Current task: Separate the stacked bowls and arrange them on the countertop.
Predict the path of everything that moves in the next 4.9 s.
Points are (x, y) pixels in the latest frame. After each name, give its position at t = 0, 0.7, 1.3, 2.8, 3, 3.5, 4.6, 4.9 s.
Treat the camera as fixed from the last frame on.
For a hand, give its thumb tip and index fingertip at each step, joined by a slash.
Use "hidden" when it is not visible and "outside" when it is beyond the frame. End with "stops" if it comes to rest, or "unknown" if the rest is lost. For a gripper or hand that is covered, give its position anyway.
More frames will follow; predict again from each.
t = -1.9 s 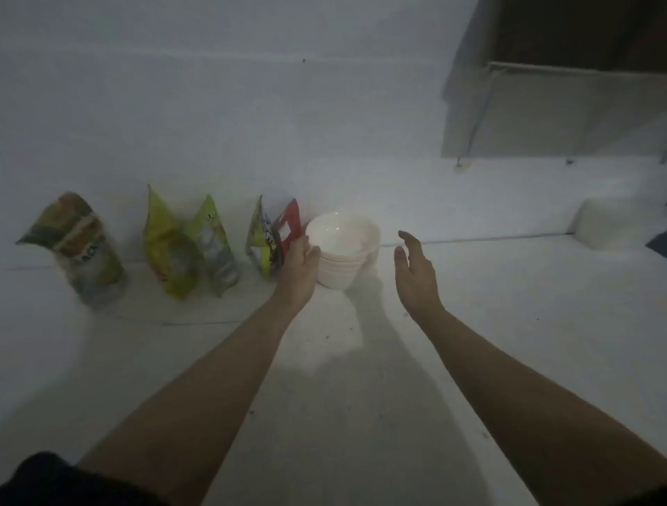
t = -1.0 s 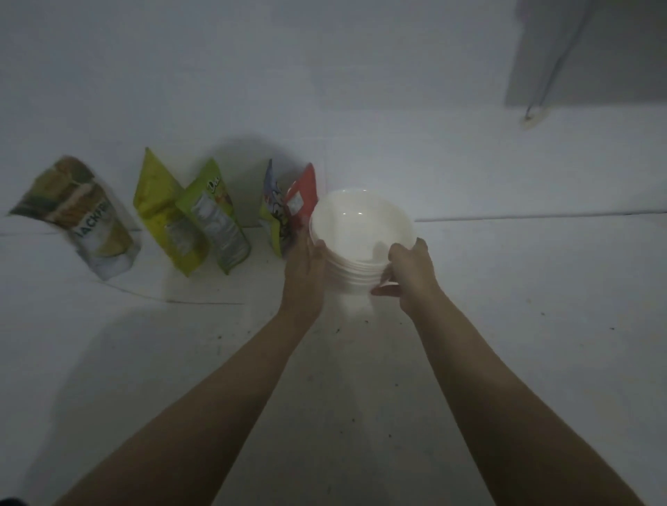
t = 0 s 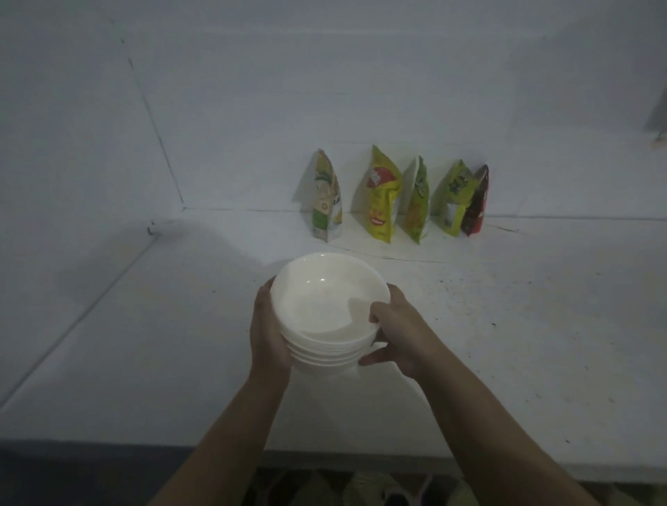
small white bowl: (329, 297) (317, 291) (368, 248) (597, 267) stops
small white bowl: hidden hidden hidden (509, 283) (504, 282) (485, 245) (492, 263) (492, 263)
small white bowl: hidden hidden hidden hidden hidden (446, 282) (458, 251) (407, 204)
small white bowl: hidden hidden hidden hidden hidden hidden (393, 240) (321, 220)
left hand: (267, 284)/(288, 274) (258, 293)/(256, 274) (319, 235)/(335, 229) (515, 268)/(493, 268) (512, 272)/(489, 268) (421, 275)/(411, 274) (394, 240)/(372, 242) (281, 212)/(275, 216)
right hand: (370, 317)/(368, 288) (363, 289)/(348, 239) (411, 266)/(427, 213) (609, 287)/(594, 290) (562, 283)/(552, 273) (537, 255)/(534, 237) (495, 248)/(489, 222) (429, 234)/(445, 213)

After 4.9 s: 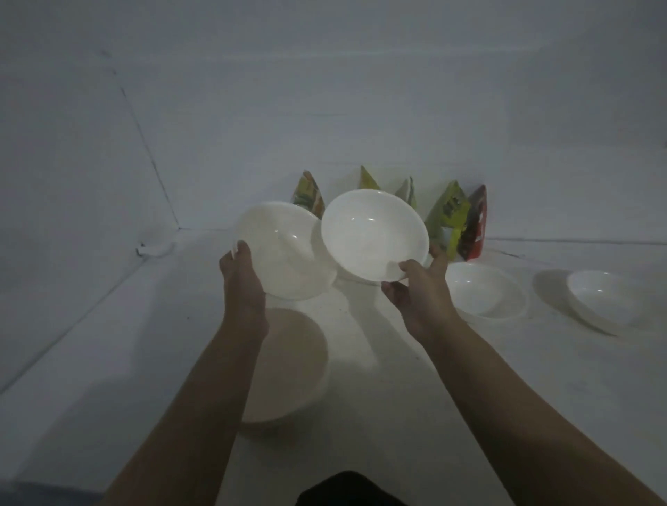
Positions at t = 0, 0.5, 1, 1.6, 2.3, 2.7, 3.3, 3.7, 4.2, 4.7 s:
small white bowl: (374, 235) (348, 277) (344, 284) (338, 282) stops
small white bowl: (283, 250) (251, 277) stops
large white bowl: (279, 365) (279, 365) (279, 365) (279, 365) (287, 362) (337, 371) (349, 386) (327, 328) (319, 308) (418, 317)
large white bowl: hidden hidden hidden hidden (259, 419) (313, 374) (326, 387) (294, 324) (280, 305) (379, 311)
large white bowl: hidden hidden hidden hidden (259, 428) (291, 377) (299, 388) (293, 367) (268, 357) (268, 357)
left hand: (238, 243)/(237, 245) (219, 276)/(221, 285) (225, 286)/(223, 283) (217, 302)/(202, 293) (235, 328)/(252, 317) (302, 313)/(323, 296) (335, 322)/(337, 302) (263, 334)/(284, 314) (264, 305)/(276, 282) (391, 341)/(392, 264)
right hand: (400, 266)/(421, 242) (354, 300)/(383, 288) (351, 298)/(377, 293) (365, 319)/(371, 309) (330, 336)/(323, 326) (350, 316)/(342, 335) (329, 315)/(323, 333) (332, 277)/(319, 289) (311, 280)/(287, 292) (402, 296)/(391, 285)

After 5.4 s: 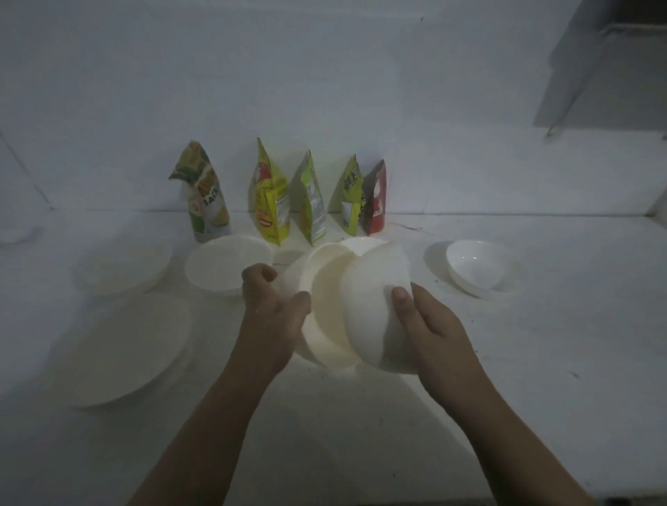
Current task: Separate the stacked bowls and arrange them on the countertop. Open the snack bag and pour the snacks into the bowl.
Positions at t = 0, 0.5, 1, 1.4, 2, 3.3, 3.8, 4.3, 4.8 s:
large white bowl: (379, 308) (472, 321) (461, 319) (465, 322) (465, 322) (465, 322) hidden hidden hidden
large white bowl: (317, 305) (316, 325) (308, 324) stops
beige and green snack bag: (203, 193) (203, 193) (203, 193) (203, 193) (203, 193) (126, 134) outside outside outside
left hand: (308, 293)/(278, 273) (263, 321)/(263, 317) (254, 314)/(253, 310) (261, 309)/(257, 301) (207, 197)/(213, 195) (93, 104)/(98, 129) outside outside outside
right hand: (398, 288)/(383, 308) (441, 340)/(442, 359) (432, 337)/(440, 358) (420, 314)/(423, 326) (266, 198)/(269, 212) (151, 142)/(153, 155) outside outside outside

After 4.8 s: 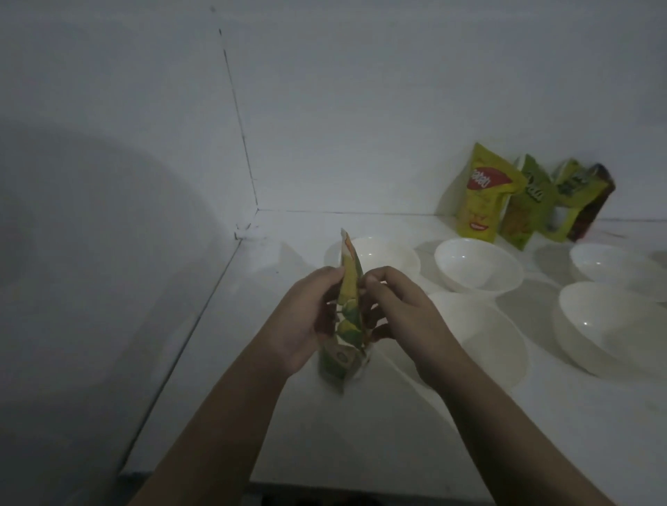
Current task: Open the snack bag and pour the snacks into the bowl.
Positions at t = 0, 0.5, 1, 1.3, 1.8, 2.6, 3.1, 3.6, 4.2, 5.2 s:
beige and green snack bag: (348, 311) (344, 317) (339, 311) (352, 309) (348, 278) (327, 273) (336, 243) (328, 223) (334, 209) (333, 206)
left hand: (341, 267)/(363, 286) (344, 267)/(348, 291) (296, 256)/(293, 282) (310, 266)/(300, 302) (311, 307)/(327, 311) (295, 296)/(315, 287) (276, 249)/(286, 239) (269, 202)/(278, 204) (279, 178)/(286, 183) (281, 166)/(289, 169)
right hand: (369, 276)/(357, 292) (348, 262)/(339, 292) (373, 271)/(383, 294) (375, 270)/(387, 294) (366, 249)/(377, 280) (341, 262)/(363, 302) (382, 237)/(382, 247) (380, 179)/(374, 200) (391, 198)/(377, 206) (392, 200)/(382, 212)

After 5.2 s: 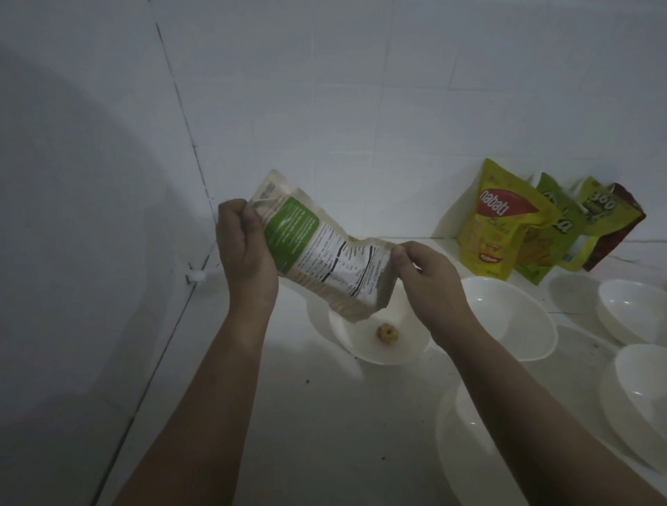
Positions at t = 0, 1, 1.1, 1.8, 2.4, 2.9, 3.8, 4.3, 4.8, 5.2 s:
beige and green snack bag: (321, 248) (298, 254) (296, 253) (295, 250) (436, 257) (490, 260) (518, 250) (609, 289) (627, 260) (615, 245)
left hand: (246, 205)/(259, 212) (213, 229)/(226, 235) (211, 230)/(223, 236) (208, 232)/(220, 238) (345, 233)/(352, 228) (429, 212)/(442, 213) (494, 202)/(482, 198) (594, 213)/(582, 206) (626, 211)/(605, 192) (644, 199)/(573, 181)
right hand: (403, 246)/(388, 260) (384, 238)/(368, 247) (381, 237)/(366, 247) (382, 226)/(366, 233) (523, 224)/(516, 230) (560, 255)/(553, 261) (562, 257)/(546, 258) (644, 190)/(616, 187) outside/(666, 168) outside/(638, 173)

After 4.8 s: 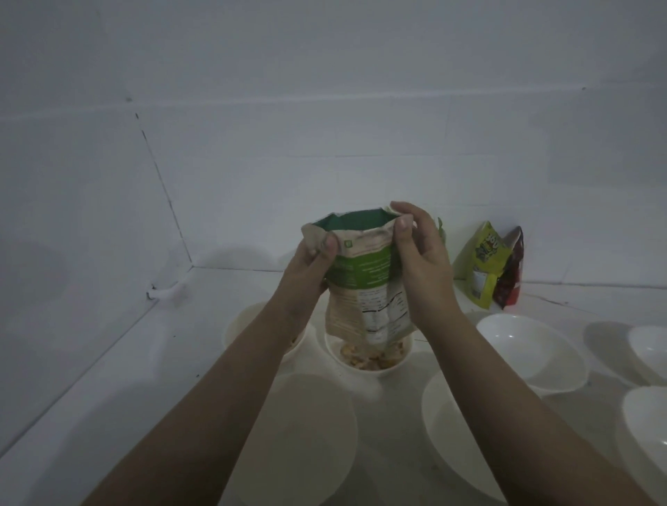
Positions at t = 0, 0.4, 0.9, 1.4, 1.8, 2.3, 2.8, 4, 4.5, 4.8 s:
beige and green snack bag: (365, 275) (360, 264) (355, 270) (351, 278) (359, 268) (369, 248) (348, 274) outside hidden hidden
left hand: (338, 237)/(349, 226) (342, 229)/(336, 219) (345, 237)/(339, 222) (325, 231)/(332, 230) (343, 263)/(344, 250) (335, 299)/(337, 284) (317, 286)/(324, 276) outside unknown
right hand: (401, 221)/(391, 209) (409, 224)/(395, 213) (397, 233)/(378, 227) (392, 236)/(388, 257) (398, 215)/(389, 215) (431, 194)/(414, 210) (365, 275)/(362, 264) unknown

